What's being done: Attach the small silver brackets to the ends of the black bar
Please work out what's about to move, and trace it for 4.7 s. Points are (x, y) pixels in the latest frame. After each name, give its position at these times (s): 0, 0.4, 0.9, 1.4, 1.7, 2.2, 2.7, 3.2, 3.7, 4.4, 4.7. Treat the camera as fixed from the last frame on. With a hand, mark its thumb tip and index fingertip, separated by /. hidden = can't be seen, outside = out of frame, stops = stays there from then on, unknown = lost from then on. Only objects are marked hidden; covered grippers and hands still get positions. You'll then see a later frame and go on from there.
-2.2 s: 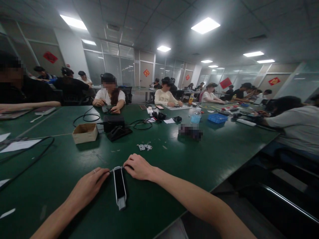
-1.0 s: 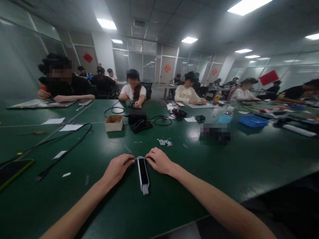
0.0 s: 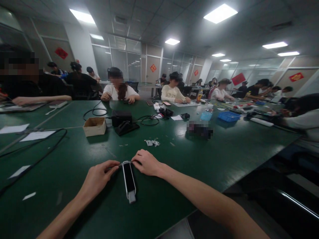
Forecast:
black bar with silver sides: (129, 181) (129, 181) (131, 182) (133, 186) (132, 188) (136, 187) (140, 184) (141, 182) stops
left hand: (120, 167)/(121, 166) (121, 166)/(121, 166) (121, 163)/(121, 162) (121, 165)/(124, 166) (121, 166)/(122, 168) (121, 173)/(121, 173) (121, 177)/(122, 181) (122, 179)/(123, 183) (122, 181)/(126, 182) (119, 182)/(122, 184) (118, 184)/(122, 188)
right hand: (133, 163)/(132, 162) (133, 163)/(132, 163) (132, 164)/(130, 164) (132, 167)/(129, 167) (132, 167)/(130, 169) (133, 166)/(130, 169) (132, 168)/(129, 169) stops

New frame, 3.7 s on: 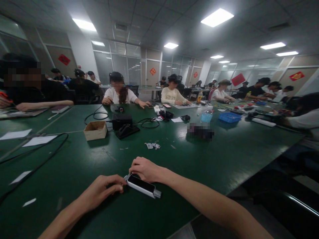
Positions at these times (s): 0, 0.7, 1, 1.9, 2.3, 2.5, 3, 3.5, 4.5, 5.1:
black bar with silver sides: (142, 186) (142, 185) (142, 186) (138, 187) (129, 187) (128, 187) (127, 193) (128, 189) stops
left hand: (122, 186)/(126, 187) (120, 187)/(123, 189) (119, 188)/(123, 193) (122, 181)/(118, 184) (118, 177)/(119, 179) stops
right hand: (133, 173)/(130, 173) (133, 172)/(130, 173) (134, 173)/(130, 173) (134, 171)/(131, 175) (132, 172)/(130, 174) (132, 171)/(130, 173) (155, 145)/(154, 145) (158, 143)/(156, 143) (166, 148)/(165, 150) (165, 149)/(164, 145)

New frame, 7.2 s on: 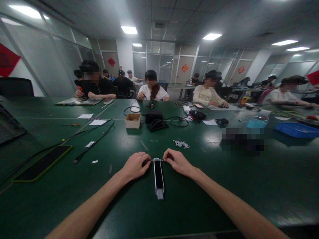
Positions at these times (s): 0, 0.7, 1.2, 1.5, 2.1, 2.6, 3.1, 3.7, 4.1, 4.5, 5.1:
black bar with silver sides: (159, 177) (158, 177) (158, 177) (158, 177) (156, 170) (156, 171) stops
right hand: (166, 160)/(164, 160) (165, 159)/(164, 159) (165, 159)/(163, 160) (165, 159)/(163, 160) (163, 160)/(160, 161) stops

